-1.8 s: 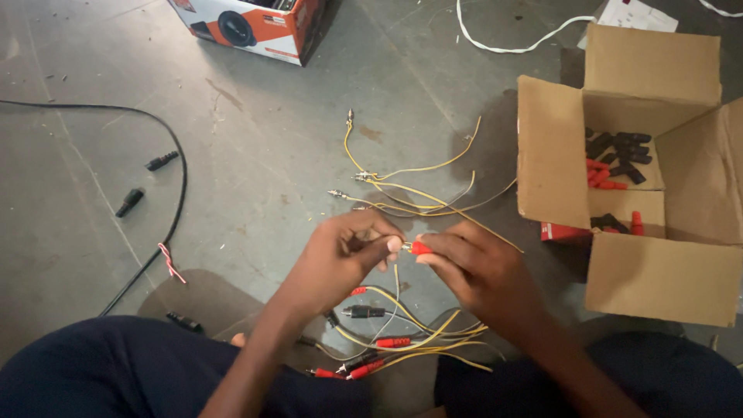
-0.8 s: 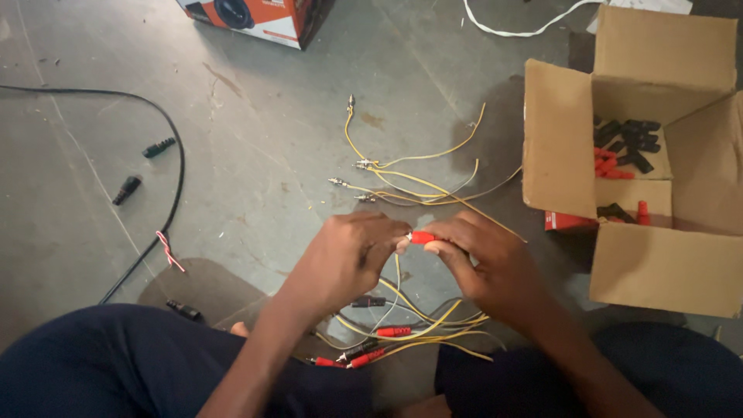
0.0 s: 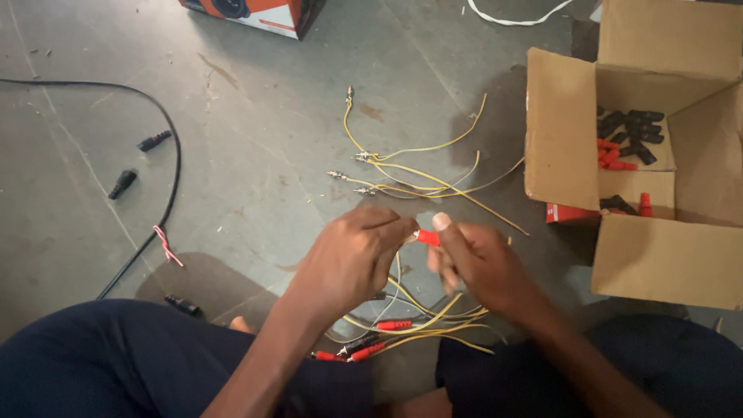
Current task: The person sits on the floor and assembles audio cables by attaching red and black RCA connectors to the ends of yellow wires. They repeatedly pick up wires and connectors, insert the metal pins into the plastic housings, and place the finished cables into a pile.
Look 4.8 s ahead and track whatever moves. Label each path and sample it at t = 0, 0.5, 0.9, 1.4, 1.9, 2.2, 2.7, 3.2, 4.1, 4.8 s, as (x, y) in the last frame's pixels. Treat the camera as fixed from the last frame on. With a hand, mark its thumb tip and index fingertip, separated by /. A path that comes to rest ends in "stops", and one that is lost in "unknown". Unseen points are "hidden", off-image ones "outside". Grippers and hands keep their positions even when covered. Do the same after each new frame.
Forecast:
yellow cable with red RCA plug: (427, 237) (418, 234) (420, 242) (413, 298) stops
yellow wire with metal RCA pin: (410, 193) (410, 193) (410, 193) (410, 193) (410, 193) (410, 197) (421, 177) (349, 168) (345, 183) (347, 183)
red RCA connector housing: hidden hidden hidden hidden hidden hidden hidden (665, 99) (426, 208) (426, 213)
left hand: (395, 248)/(409, 227) (390, 240)/(405, 222) (392, 255)/(408, 234) (353, 257)/(336, 261) (347, 204)/(346, 190) (352, 206)/(350, 199) (374, 182)/(372, 175) (264, 131)/(270, 124) stops
right hand: (436, 225)/(433, 260) (435, 244)/(431, 245) (430, 229)/(435, 262) (395, 298)/(391, 277) (656, 156)/(664, 152) (608, 180)/(601, 159) (587, 185)/(579, 165) (650, 116)/(659, 104) (430, 223)/(421, 209) (432, 227)/(420, 213)

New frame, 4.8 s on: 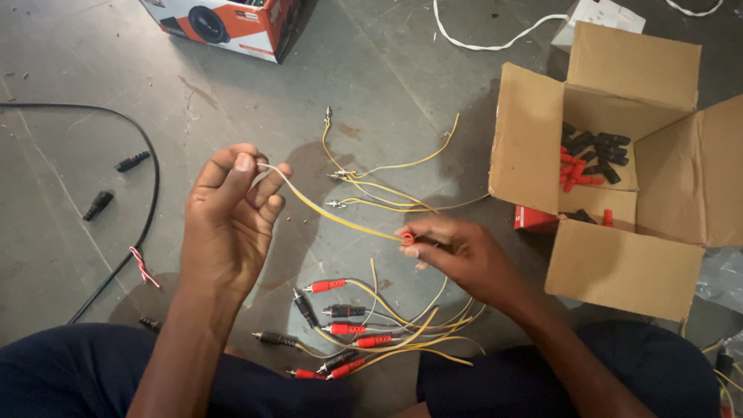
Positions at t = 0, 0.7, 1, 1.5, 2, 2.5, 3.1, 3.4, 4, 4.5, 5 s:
yellow wire with metal RCA pin: (329, 215) (333, 182) (337, 179) (355, 181) (358, 184) (368, 185) (367, 221) (387, 232) (438, 245) (438, 250) (438, 254)
left hand: (243, 160)/(247, 153) (252, 166)/(252, 162) (263, 167)/(264, 164) (274, 181)/(277, 173) (280, 172)/(292, 168) (303, 194)/(303, 195) (320, 221)/(329, 213) (381, 233)/(398, 213) (385, 243)/(391, 224) (384, 247)/(395, 228) (389, 254)/(388, 251)
right hand: (413, 252)/(401, 238) (419, 254)/(403, 243) (418, 253)/(403, 244) (422, 254)/(406, 241) (410, 259)/(396, 248) (421, 243)/(408, 238) (413, 248)/(398, 234) (412, 250)/(404, 235) (411, 253)/(408, 233) (406, 254)/(405, 230) (409, 253)/(411, 255)

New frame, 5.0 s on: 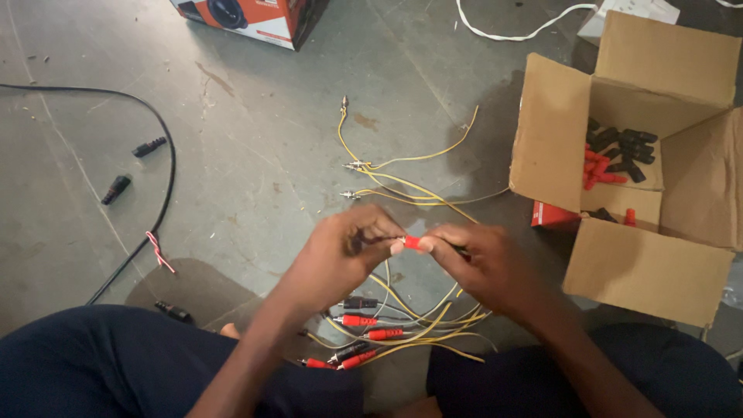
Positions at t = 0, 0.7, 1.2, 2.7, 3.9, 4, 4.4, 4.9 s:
yellow wire with metal RCA pin: (453, 247) (433, 258) (430, 257) (420, 222) (394, 339) stops
red RCA connector housing: (414, 243) (417, 246) (417, 245) (388, 212) (336, 351) stops
yellow wire with metal RCA pin: (427, 204) (427, 204) (427, 204) (427, 204) (427, 204) (429, 217) stops
left hand: (404, 247)/(402, 243) (401, 247)/(397, 243) (397, 249)/(396, 242) (360, 219)/(366, 199) (355, 241)/(362, 195) (353, 241)/(361, 204) (357, 247)/(359, 228) (357, 248)/(358, 239)
right hand: (423, 246)/(425, 248) (423, 235)/(425, 267) (426, 232)/(423, 271) (436, 238)/(434, 232) (615, 190)/(614, 178) (582, 210)/(607, 164) (584, 212)/(587, 182) (616, 184)/(620, 191)

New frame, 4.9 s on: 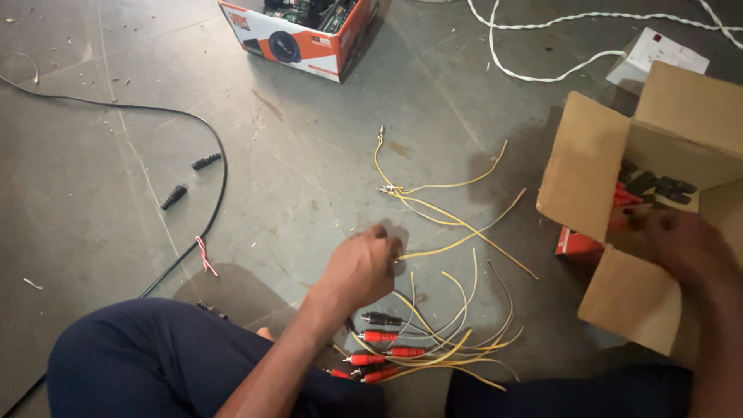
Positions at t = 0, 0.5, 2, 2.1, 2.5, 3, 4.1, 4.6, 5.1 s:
yellow wire with metal RCA pin: (461, 242) (461, 244) hidden hidden hidden hidden (402, 239) (417, 231) (411, 242)
black RCA connector housing: hidden hidden hidden hidden hidden hidden (479, 217) (451, 227) (427, 240)
left hand: (392, 265)/(393, 256) (395, 248)/(396, 243) unknown
right hand: (654, 222)/(659, 230) (587, 210)/(601, 208) unknown

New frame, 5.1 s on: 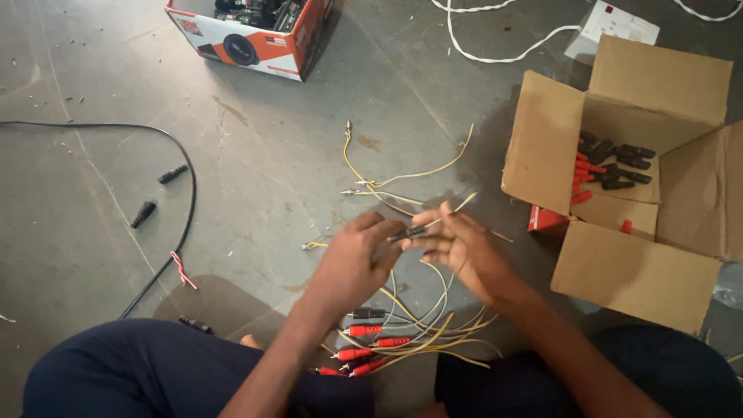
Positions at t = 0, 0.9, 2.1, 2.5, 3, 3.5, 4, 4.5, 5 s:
yellow wire with metal RCA pin: (392, 238) (382, 245) (437, 252) (438, 255) (446, 256) (450, 255) (446, 254) (445, 257) (413, 296)
black RCA connector housing: (409, 233) (400, 243) (408, 244) (410, 246) (416, 247) (419, 250) (415, 248) (415, 250) (402, 283)
left hand: (401, 246)/(402, 231) (392, 254)/(388, 237) (394, 248)/(401, 231) (397, 252)/(397, 239) (397, 253)/(398, 243) (399, 256)/(400, 248) (394, 252)/(394, 244) (391, 253)/(392, 246) (375, 282)/(374, 276)
right hand: (449, 211)/(425, 221) (414, 253)/(404, 230) (419, 256)/(410, 231) (424, 253)/(415, 242) (423, 258)/(427, 255) (423, 259)/(423, 254) (418, 257)/(421, 257) (419, 258)/(424, 266) (401, 274)/(411, 273)

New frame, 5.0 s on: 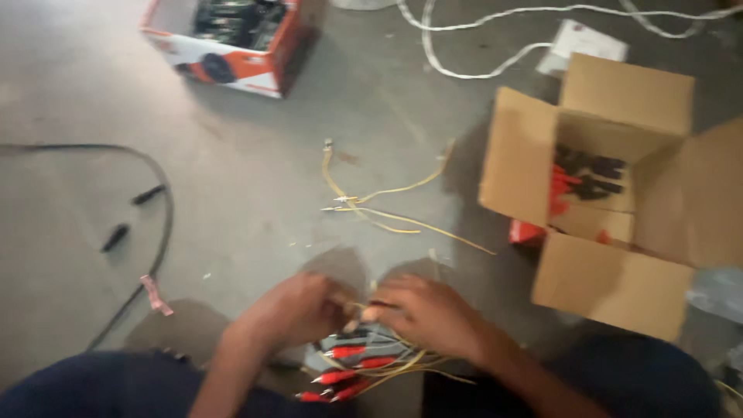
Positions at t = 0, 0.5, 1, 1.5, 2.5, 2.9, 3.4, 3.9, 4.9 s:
yellow wire with metal RCA pin: (389, 325) (432, 355) stops
black RCA connector housing: (375, 316) (365, 348) stops
yellow wire with metal RCA pin: (412, 222) (412, 222) (412, 222) (415, 238) (358, 220) (356, 218) (355, 219) (355, 223) (351, 213)
red RCA connector housing: hidden hidden hidden (498, 197) (451, 259) (447, 257) (453, 255) (448, 259) (435, 256)
left hand: (350, 313)/(348, 306) (337, 259)/(335, 246) (322, 252)/(317, 214) (326, 251)/(328, 239) (268, 211)/(269, 204) (270, 209)/(270, 203) (270, 207)/(272, 201) (267, 204)/(270, 197) (264, 195)/(263, 188)
right hand: (376, 305)/(385, 302) (563, 195)/(571, 196) (552, 226)/(546, 215) (487, 208)/(503, 202) (454, 265)/(459, 255) (448, 265)/(453, 255) (451, 263)/(458, 252) (448, 266)/(453, 253) (436, 265)/(439, 253)

